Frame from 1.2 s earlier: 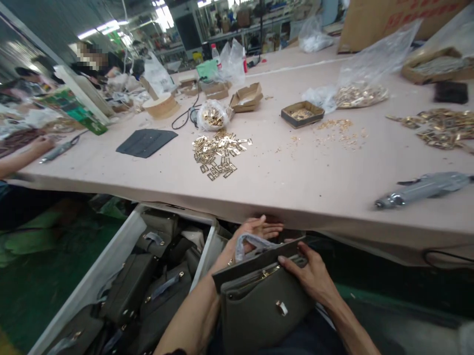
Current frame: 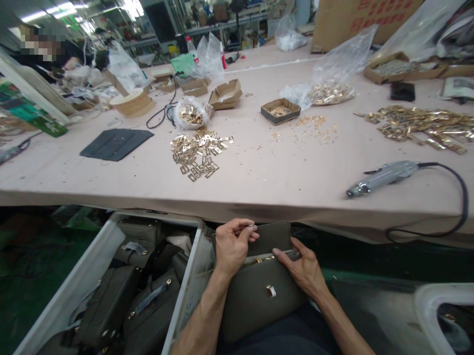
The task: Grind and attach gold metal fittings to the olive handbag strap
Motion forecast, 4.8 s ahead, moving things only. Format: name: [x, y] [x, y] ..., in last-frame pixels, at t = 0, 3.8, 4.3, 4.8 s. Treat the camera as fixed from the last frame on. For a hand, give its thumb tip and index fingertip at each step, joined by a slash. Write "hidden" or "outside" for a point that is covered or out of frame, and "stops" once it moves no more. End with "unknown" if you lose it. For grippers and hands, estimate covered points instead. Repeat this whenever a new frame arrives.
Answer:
gold metal plate fitting: hidden [463, 141] [467, 144] outside
right hand: [278, 249]/[280, 240] [471, 144]/[461, 136] outside/[473, 139] outside

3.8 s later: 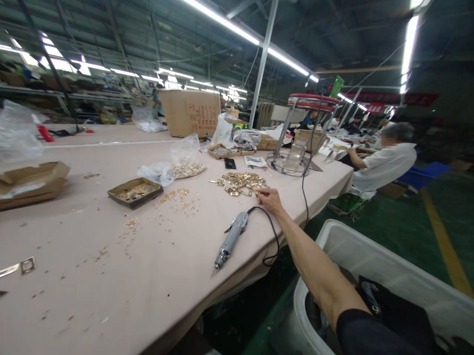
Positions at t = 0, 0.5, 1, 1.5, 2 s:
gold metal plate fitting: [257, 194] [259, 195] [267, 240] outside outside
right hand: [259, 196]/[256, 191] [260, 194]/[260, 192] [260, 247]/[264, 238] outside outside

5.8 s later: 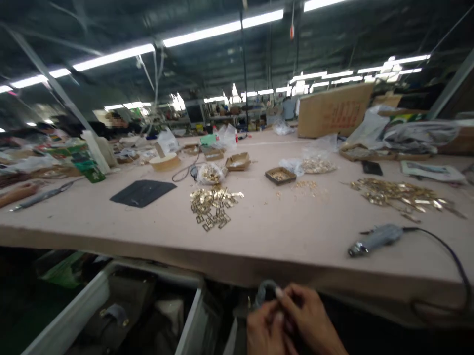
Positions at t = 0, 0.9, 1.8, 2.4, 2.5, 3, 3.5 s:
olive handbag: [256, 330] outside outside outside outside [283, 350] [237, 341]
gold metal plate fitting: hidden [281, 306] [278, 303] [277, 311] [278, 316] [273, 314] [259, 305]
left hand: [288, 309]/[284, 304] [285, 311]/[282, 306] [284, 304]/[278, 300] [283, 311]/[275, 306] [282, 315]/[275, 310] [277, 313]/[269, 312] [268, 307]/[263, 310]
right hand: [279, 289]/[281, 311] [281, 299]/[282, 303] [278, 292]/[280, 302] [276, 297]/[287, 327] [272, 301]/[285, 331] [267, 299]/[272, 312] [245, 270]/[249, 278]

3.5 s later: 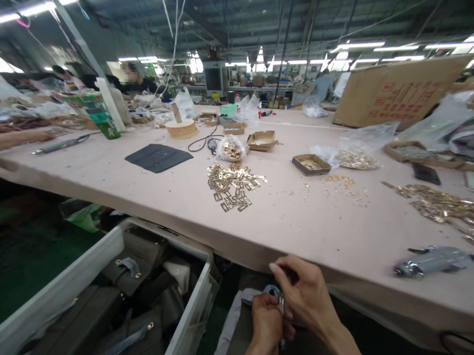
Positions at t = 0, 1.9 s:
olive handbag: [256, 330] [288, 345]
left hand: [285, 300]/[278, 300] [278, 283]/[281, 292]
right hand: [274, 265]/[277, 274] [289, 281]/[286, 285]

